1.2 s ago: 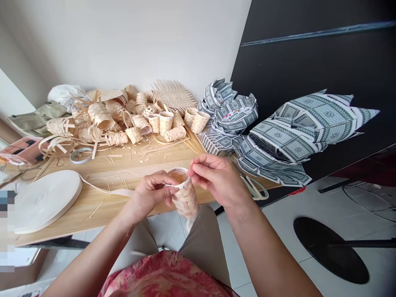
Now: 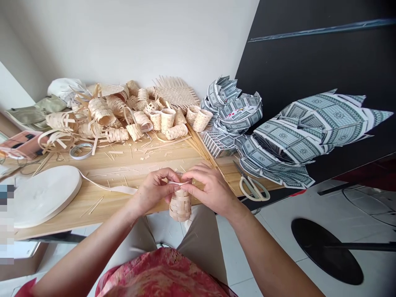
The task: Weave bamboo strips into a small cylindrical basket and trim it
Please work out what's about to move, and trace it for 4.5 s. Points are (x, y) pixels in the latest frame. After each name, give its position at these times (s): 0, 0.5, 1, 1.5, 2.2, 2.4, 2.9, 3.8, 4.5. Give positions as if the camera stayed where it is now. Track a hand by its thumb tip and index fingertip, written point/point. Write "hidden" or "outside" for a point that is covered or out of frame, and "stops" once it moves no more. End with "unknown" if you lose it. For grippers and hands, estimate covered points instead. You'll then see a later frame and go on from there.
small woven bamboo basket: (180, 202) (177, 201) (173, 196) (173, 198) (175, 198) (175, 198) (176, 198) (168, 179) (170, 179)
thin bamboo binding strip: hidden hidden hidden hidden hidden hidden hidden (188, 173) (190, 182)
left hand: (185, 186)/(179, 186) (170, 183)/(168, 184) (168, 177)/(167, 181) (173, 181)/(172, 183) (170, 184)/(172, 191) (169, 186)/(174, 191) (180, 185)/(178, 190) (170, 179)/(171, 185) (162, 191)/(170, 195)
right hand: (182, 183)/(181, 183) (180, 183)/(183, 192) (176, 184)/(179, 190) (177, 185)/(180, 191) (181, 190)/(182, 190) (182, 187)/(182, 189) (182, 186)/(185, 192) (196, 169)/(195, 171) (199, 174)/(202, 174)

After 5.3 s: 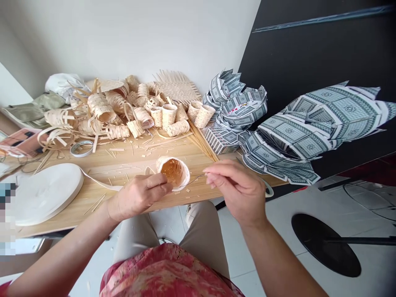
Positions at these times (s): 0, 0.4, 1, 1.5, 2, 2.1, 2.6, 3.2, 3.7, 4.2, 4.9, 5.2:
small woven bamboo basket: (172, 172) (171, 175) (170, 175) (173, 189) (174, 190) (173, 190) (171, 186) (172, 173) (178, 169) (177, 167) (179, 167) (181, 168)
thin bamboo binding strip: (198, 177) (183, 186) hidden hidden hidden hidden hidden hidden hidden (201, 171) (187, 175) (185, 173)
left hand: (164, 190)/(170, 189) (168, 196)/(172, 195) (167, 196)/(172, 193) (177, 189)/(183, 197) (175, 189)/(185, 198) (174, 188)/(183, 196) (170, 183)/(178, 191) (173, 172)/(172, 176) (184, 171)/(179, 176) (181, 173)/(181, 175) (172, 167)/(173, 169) (172, 168)/(171, 167)
right hand: (209, 171)/(203, 174) (191, 184)/(188, 197) (184, 182)/(187, 196) (185, 181)/(183, 189) (184, 185)/(184, 192) (182, 186)/(183, 194) (176, 178)/(179, 186) (175, 174)/(174, 180) (188, 174)/(179, 178) (198, 169)/(197, 173) (197, 177)/(189, 175) (200, 170)/(188, 175)

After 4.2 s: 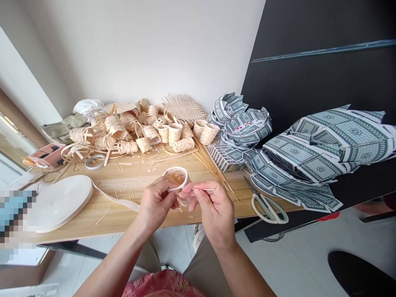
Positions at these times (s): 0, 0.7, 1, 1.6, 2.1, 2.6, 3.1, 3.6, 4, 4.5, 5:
small woven bamboo basket: (178, 183) (181, 184) (182, 185) (181, 183) (180, 184) (172, 178) (174, 181) (174, 181) (176, 183) (178, 194) (183, 200)
thin bamboo binding strip: (199, 189) (186, 192) (185, 190) (182, 189) (181, 190) (184, 190) (186, 198) (183, 198) (184, 194) (187, 189) (189, 184)
left hand: (182, 190)/(182, 192) (174, 183)/(175, 185) (173, 184)/(172, 183) (175, 185)/(175, 185) (175, 189)/(176, 188) (174, 191)/(179, 192) (178, 198)/(185, 196) (173, 198)/(183, 194) (180, 203)/(188, 202) (180, 211)/(185, 218) (187, 204)/(185, 207)
right hand: (197, 187)/(196, 191) (195, 194)/(187, 193) (198, 189)/(187, 192) (194, 189)/(180, 187) (195, 191)/(180, 188) (197, 192)/(185, 196) (193, 193)/(189, 201) (188, 194)/(186, 199) (191, 191)/(189, 200) (192, 188)/(190, 197) (193, 184)/(194, 182)

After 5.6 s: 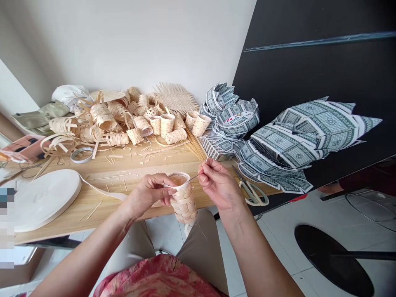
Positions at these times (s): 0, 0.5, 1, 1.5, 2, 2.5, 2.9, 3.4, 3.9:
small woven bamboo basket: (182, 197) (178, 191) (175, 190) (173, 199) (172, 191) (173, 193) (171, 194) (171, 193) (173, 188)
left hand: (180, 190)/(176, 193) (180, 192)/(178, 196) (177, 190)/(176, 195) (176, 188)/(170, 186) (168, 188)/(162, 186) (166, 189)/(161, 185) (167, 183)/(163, 181) (168, 183)/(168, 184) (168, 185)/(173, 190)
right hand: (201, 167)/(206, 167) (202, 163)/(204, 163) (205, 160)/(209, 161) (181, 187)/(172, 186) (182, 187)/(178, 194) (183, 187)/(180, 194) (182, 188)/(179, 195) (182, 187)/(180, 195) (185, 190)/(181, 197)

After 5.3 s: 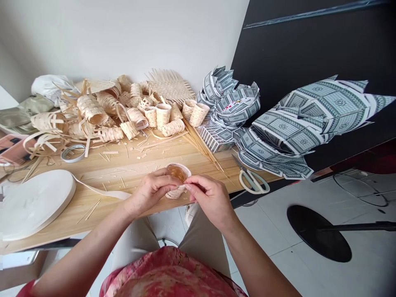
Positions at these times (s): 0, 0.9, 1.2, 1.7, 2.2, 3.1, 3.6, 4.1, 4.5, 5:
small woven bamboo basket: (177, 181) (184, 197) (182, 191) (179, 189) (181, 183) (174, 175) (177, 182) (173, 184) (171, 179) (166, 180)
thin bamboo binding strip: hidden (202, 176) (204, 178) (198, 181) (192, 183) hidden hidden (183, 182) (183, 181) hidden
left hand: (177, 186)/(183, 188) (179, 179)/(174, 183) (182, 187)/(177, 188) (182, 188)/(177, 195) (183, 190)/(182, 194) (173, 198)/(176, 200) (179, 199)/(184, 195) (173, 191)/(175, 192) (170, 191)/(176, 192) (166, 195)/(170, 198)
right hand: (187, 184)/(184, 187) (211, 176)/(208, 175) (218, 176)/(211, 176) (189, 185)/(183, 190) (199, 184)/(191, 184) (193, 187)/(195, 198) (190, 183)/(190, 194) (191, 175)/(187, 188) (195, 174)/(188, 187) (187, 183)/(184, 196)

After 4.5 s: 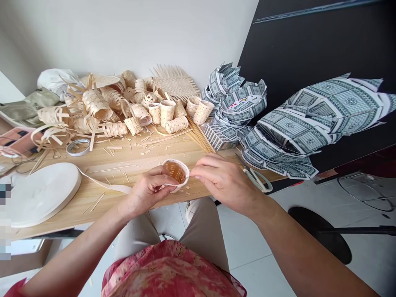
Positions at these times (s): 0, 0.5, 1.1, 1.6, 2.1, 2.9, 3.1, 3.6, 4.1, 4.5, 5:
small woven bamboo basket: (175, 174) (171, 174) (174, 177) (182, 188) (181, 187) (184, 178) (186, 169) (194, 166) (186, 162) (180, 165) (180, 164)
thin bamboo binding strip: (187, 176) hidden hidden hidden hidden hidden hidden (203, 167) (199, 180) (185, 167) (183, 167)
left hand: (174, 186)/(180, 187) (171, 188)/(174, 192) (173, 192)/(179, 194) (181, 191)/(189, 198) (182, 187)/(187, 193) (185, 166)/(182, 170) (187, 168)/(187, 173) (195, 168)/(194, 172) (182, 164)/(182, 169) (173, 164)/(173, 165) (174, 168)/(175, 168)
right hand: (200, 169)/(192, 182) (193, 177)/(188, 190) (187, 179)/(186, 190) (190, 180)/(191, 190) (186, 180)/(186, 189) (185, 171)/(182, 178) (194, 176)/(184, 182) (212, 171)/(203, 173) (207, 176)/(210, 186) (198, 171)/(182, 173) (198, 172)/(181, 172)

